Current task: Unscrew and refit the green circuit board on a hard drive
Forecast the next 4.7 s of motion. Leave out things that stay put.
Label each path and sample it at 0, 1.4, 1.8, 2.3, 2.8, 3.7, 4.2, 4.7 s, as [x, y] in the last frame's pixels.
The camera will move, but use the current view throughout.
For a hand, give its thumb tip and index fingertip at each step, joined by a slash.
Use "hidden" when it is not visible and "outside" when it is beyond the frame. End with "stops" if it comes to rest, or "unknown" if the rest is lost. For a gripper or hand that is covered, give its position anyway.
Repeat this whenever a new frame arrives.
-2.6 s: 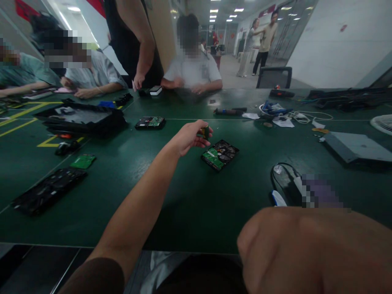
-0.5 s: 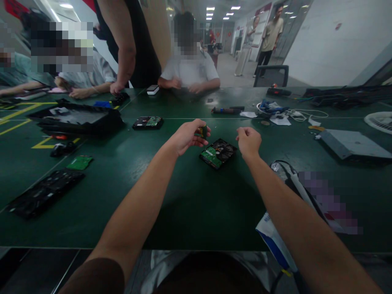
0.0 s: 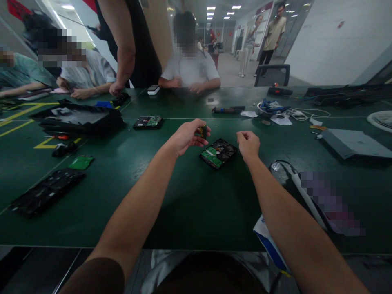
right hand: [238, 133]/[236, 135] [211, 152]/[225, 139] stops

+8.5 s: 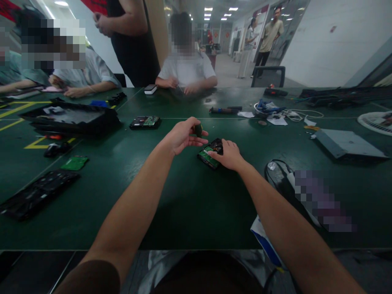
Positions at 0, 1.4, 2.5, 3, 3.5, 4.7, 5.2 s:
yellow and black screwdriver: [198, 131] [199, 133] [201, 135] [202, 133] [203, 128] [194, 123] [204, 142]
left hand: [201, 122]/[203, 128] [202, 124]/[204, 129] [205, 126]/[204, 130] [203, 122]/[207, 122] [205, 136]/[208, 119] [194, 131]/[200, 117] [213, 146]/[206, 142]
right hand: [209, 151]/[222, 139] [209, 152]/[222, 138] [209, 151]/[222, 139] [209, 152]/[221, 139] [209, 152]/[221, 138] [226, 138]/[229, 134] [236, 149]/[232, 147]

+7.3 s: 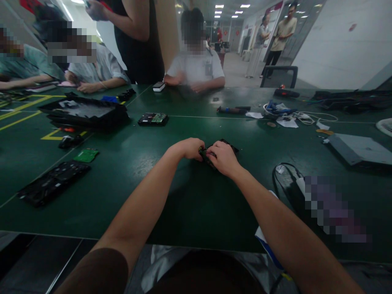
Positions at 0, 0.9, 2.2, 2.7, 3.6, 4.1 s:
yellow and black screwdriver: hidden hidden hidden [200, 130] [208, 122] [209, 124]
left hand: [201, 160]/[204, 151] [201, 160]/[203, 150] [202, 158]/[207, 141] [202, 138]/[204, 127] [215, 127]/[215, 115] [216, 129]/[216, 118]
right hand: [209, 153]/[207, 154] [238, 133]/[234, 131] unknown

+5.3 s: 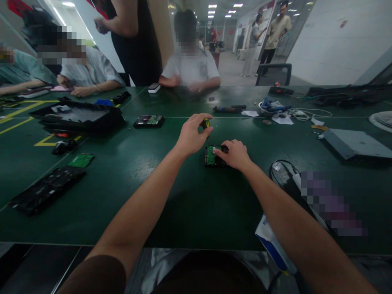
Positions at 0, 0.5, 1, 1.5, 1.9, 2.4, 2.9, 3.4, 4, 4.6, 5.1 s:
yellow and black screwdriver: [206, 125] [208, 126] [208, 129] [209, 131] [207, 130] [208, 130] [207, 132] [206, 133] [208, 133] [206, 131] [204, 132]
left hand: [209, 129]/[213, 119] [214, 128]/[217, 118] [214, 121]/[217, 121] [212, 121]/[217, 117] [210, 119]/[213, 122] [210, 119]/[213, 123] [208, 122]/[212, 126] [209, 123]/[213, 128] [212, 122]/[212, 125] [208, 121]/[212, 125] [207, 121]/[210, 126]

